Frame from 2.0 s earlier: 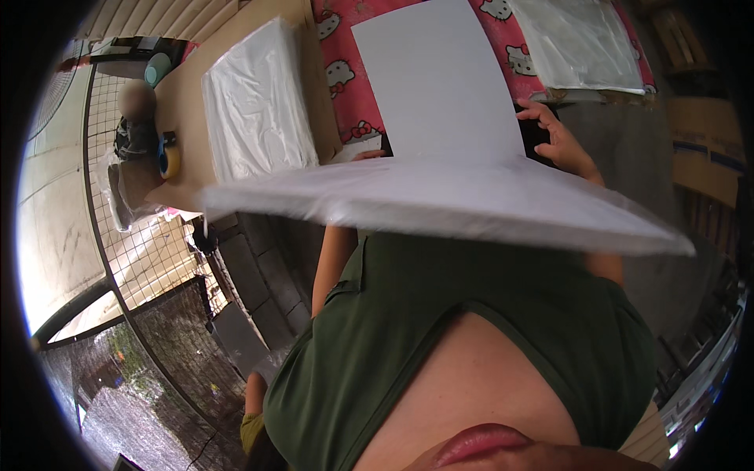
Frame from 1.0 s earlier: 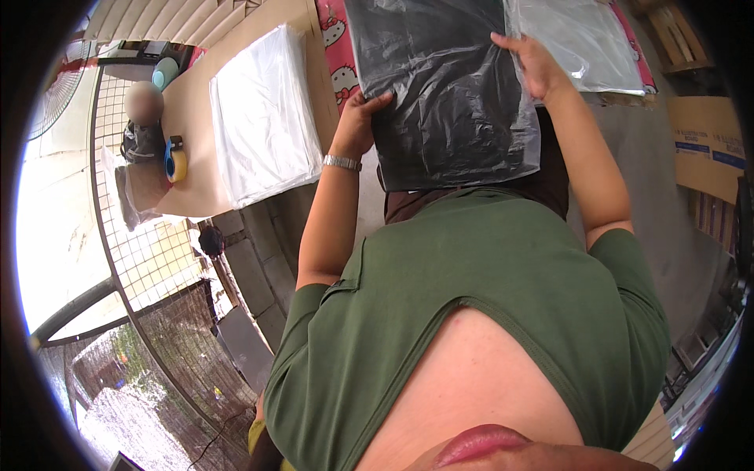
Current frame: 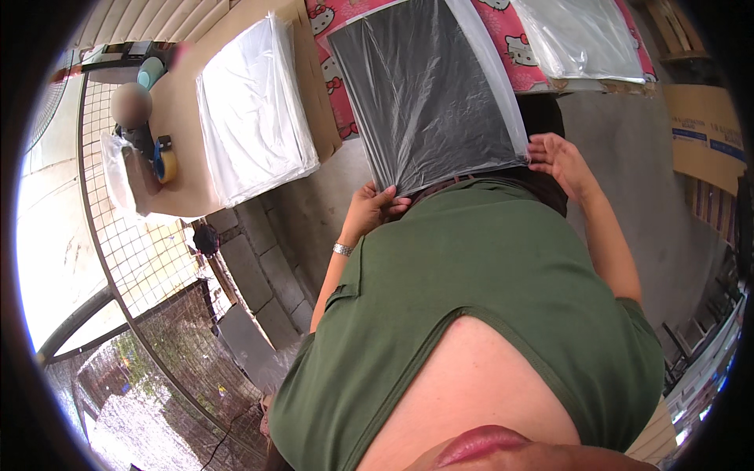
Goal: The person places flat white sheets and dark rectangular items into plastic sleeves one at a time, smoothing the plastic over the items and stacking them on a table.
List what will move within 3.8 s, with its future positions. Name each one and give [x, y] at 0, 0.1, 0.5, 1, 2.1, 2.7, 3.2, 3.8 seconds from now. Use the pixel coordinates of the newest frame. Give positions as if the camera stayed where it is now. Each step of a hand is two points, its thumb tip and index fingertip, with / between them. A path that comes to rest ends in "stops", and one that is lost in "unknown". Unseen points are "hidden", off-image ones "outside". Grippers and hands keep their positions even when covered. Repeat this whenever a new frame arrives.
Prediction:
black and white board in a clear sleeve: [426, 94] [427, 92] [368, 80] [243, 107] [250, 105] stops
clear plastic sleeve: [580, 35] [580, 35] [580, 35] [580, 35] [580, 30] [581, 31] [498, 148] [510, 129]
left hand: [392, 187]/[393, 188] [390, 187]/[392, 188] [334, 183]/[334, 183] [214, 192]/[215, 190] [228, 197]/[227, 192] [301, 138]/[300, 127] [432, 132]/[428, 123] [411, 117]/[393, 105]
right hand: [546, 136]/[533, 146] [537, 126]/[525, 139] [471, 146]/[479, 145] [289, 138]/[300, 131] [542, 43]/[536, 34] [527, 39]/[531, 33] [473, 101]/[462, 88] [450, 102]/[453, 104]

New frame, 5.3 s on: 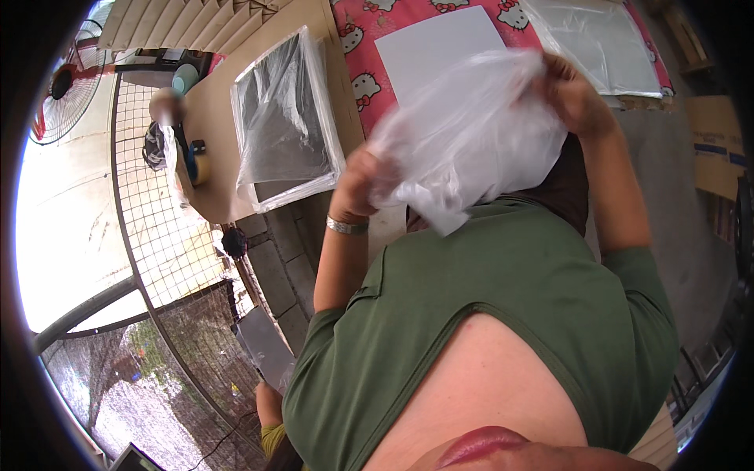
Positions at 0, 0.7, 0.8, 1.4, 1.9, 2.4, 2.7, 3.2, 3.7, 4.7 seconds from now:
black and white board: [438, 53] [438, 53] [438, 53] [438, 53] [465, 79] [526, 20] [573, 182] [497, 229] [492, 229] [451, 87]
clear plastic sleeve: [465, 135] [487, 117] [463, 99] [423, 39] [421, 21] [438, 49] [507, 178] [484, 231] [487, 232] [450, 87]
left hand: [374, 167]/[402, 139] [412, 170]/[420, 158] [374, 142]/[392, 125] [363, 61]/[369, 61] [366, 40]/[370, 46] [216, 105]/[226, 83] [309, 178]/[304, 194] [382, 140]/[387, 144] [391, 147]/[384, 134] [423, 164]/[423, 162]
right hand: [535, 82]/[522, 77] [555, 42]/[528, 21] [534, 44]/[511, 33] [482, 16]/[476, 8] outside outside [637, 139]/[601, 86] [539, 117]/[529, 105] [545, 117]/[545, 100] [515, 134]/[512, 125]

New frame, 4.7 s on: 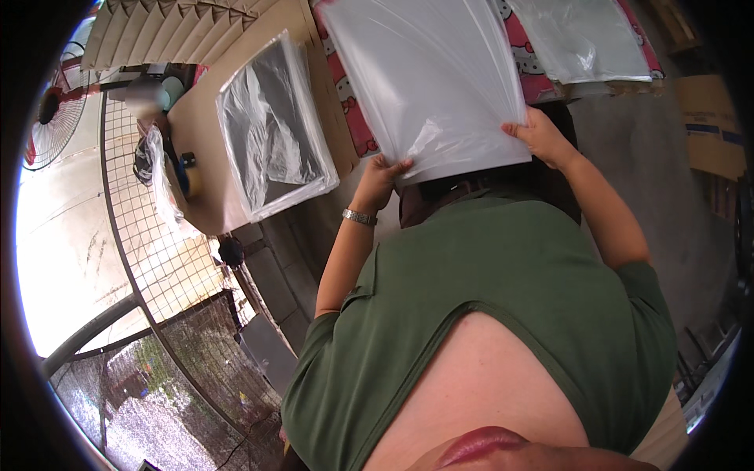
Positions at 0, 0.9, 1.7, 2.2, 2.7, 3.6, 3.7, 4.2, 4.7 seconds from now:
black and white board: [434, 82] [454, 95] [259, 124] [265, 132] [275, 130] stops
clear plastic sleeve: [434, 82] [460, 95] [263, 121] [269, 129] stops
clear plastic sleeve: [583, 38] [583, 38] [583, 38] [583, 38] [583, 38] [573, 22] stops
left hand: [411, 162]/[411, 160] [411, 187]/[413, 189] [287, 184]/[274, 181] [274, 203]/[268, 209] [277, 181]/[263, 200] [303, 175]/[285, 192] [309, 175]/[289, 189] [309, 182]/[290, 190] [334, 180]/[322, 171]
right hand: [503, 126]/[499, 116] [525, 181]/[519, 153] [303, 142]/[302, 130] [314, 166]/[319, 152] [358, 157]/[357, 157] [573, 47]/[585, 53] [574, 46]/[581, 51] [564, 46]/[571, 52] [579, 65]/[575, 56]

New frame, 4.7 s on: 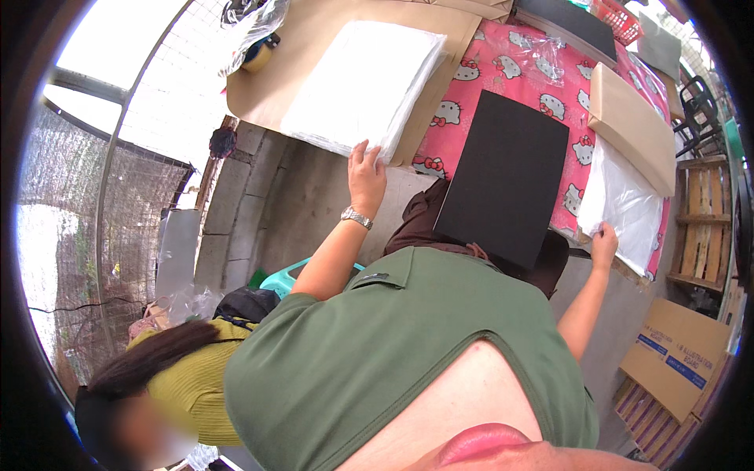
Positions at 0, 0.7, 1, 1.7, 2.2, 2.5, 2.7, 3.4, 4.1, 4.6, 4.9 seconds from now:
clear plastic sleeve: [622, 206] [621, 208] [623, 207] [625, 207] [611, 208] [549, 240] [556, 248] [561, 246] [547, 241] [528, 232] [546, 237]
left hand: [379, 162]/[377, 149] [372, 158]/[367, 143] [376, 169]/[368, 159] [442, 177]/[446, 169] [527, 215]/[542, 191] [534, 193]/[535, 194] [535, 186]/[531, 188] [514, 192]/[516, 177] [496, 173]/[489, 170] [457, 138]/[469, 153] [445, 203]/[450, 204]
right hand: [601, 232]/[603, 225] [600, 222]/[604, 224] [592, 230]/[602, 235] [600, 211]/[604, 209] [555, 205]/[554, 196] [578, 204]/[585, 198] [579, 252]/[585, 243] [538, 199]/[549, 181] [539, 190]/[537, 195] [522, 229]/[513, 234] [584, 205]/[571, 206]

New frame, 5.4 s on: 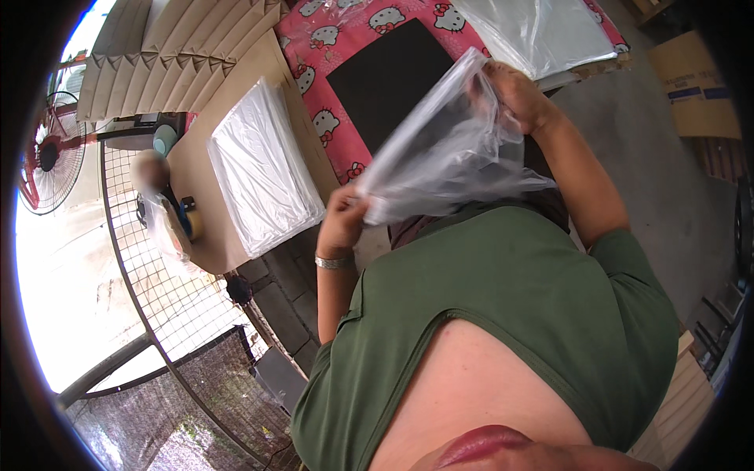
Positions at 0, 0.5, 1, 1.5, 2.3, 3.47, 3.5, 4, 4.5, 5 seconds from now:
black and white board: [398, 94] [398, 94] [398, 94] [398, 94] [391, 88] [458, 251] [457, 250] [458, 250] [460, 245] [360, 97]
clear plastic sleeve: [445, 147] [457, 139] [412, 111] [373, 68] [349, 25] [462, 248] [462, 247] [463, 249] [465, 247] [360, 97]
clear plastic sleeve: hidden hidden [453, 178] [415, 123] [398, 116] hidden hidden hidden hidden [447, 176]
left hand: [366, 202]/[373, 191] [373, 199]/[381, 183] [322, 158]/[340, 141] [325, 92]/[328, 95] [277, 62]/[280, 70] [347, 192]/[345, 199] [351, 189]/[348, 196] [371, 183]/[376, 184] [377, 217]/[364, 194] [384, 179]/[384, 177]
right hand: [479, 82]/[473, 90] [491, 45]/[479, 59] [477, 38]/[460, 27] [417, 32]/[419, 26] outside [507, 137]/[494, 128] [505, 134]/[493, 126] [492, 120]/[489, 110] [519, 153]/[516, 140] [476, 129]/[472, 113]

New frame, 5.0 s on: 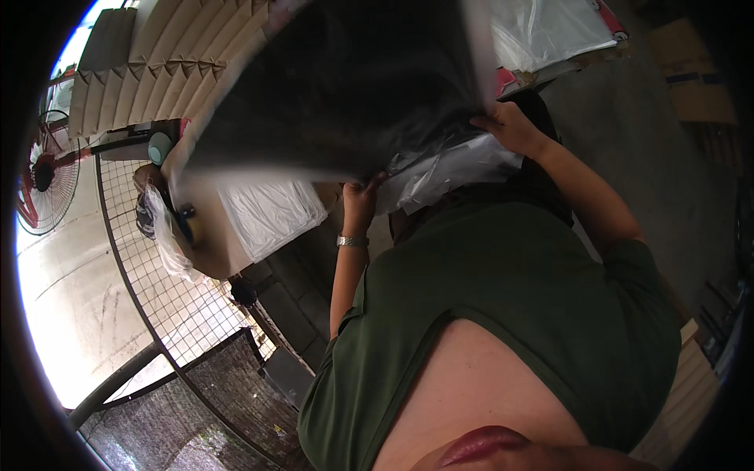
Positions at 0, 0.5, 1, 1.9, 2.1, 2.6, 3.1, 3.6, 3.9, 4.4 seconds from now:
black and white board: [353, 94] [406, 118] [387, 115] [258, 175] stops
clear plastic sleeve: [353, 94] [406, 118] [387, 115] [258, 175] stops
clear plastic sleeve: [448, 171] [444, 195] [432, 207] [316, 238] [315, 239] [361, 224] [389, 198] [399, 199] [382, 206] [398, 210]
left hand: [383, 177]/[382, 175] [397, 214]/[398, 226] [381, 215]/[378, 226] [260, 259]/[264, 258] [253, 265]/[257, 261] [360, 209]/[348, 184] [371, 183]/[356, 164] [366, 183]/[366, 177] [309, 188]/[327, 192] [282, 238]/[303, 225]
right hand: [475, 122]/[470, 106] [506, 168]/[505, 168] [478, 144]/[480, 139] [312, 200]/[302, 181] [323, 214]/[308, 197] [368, 212]/[343, 184] [401, 168]/[395, 167] [379, 145]/[383, 160] [431, 183]/[424, 189] [458, 164]/[457, 161]

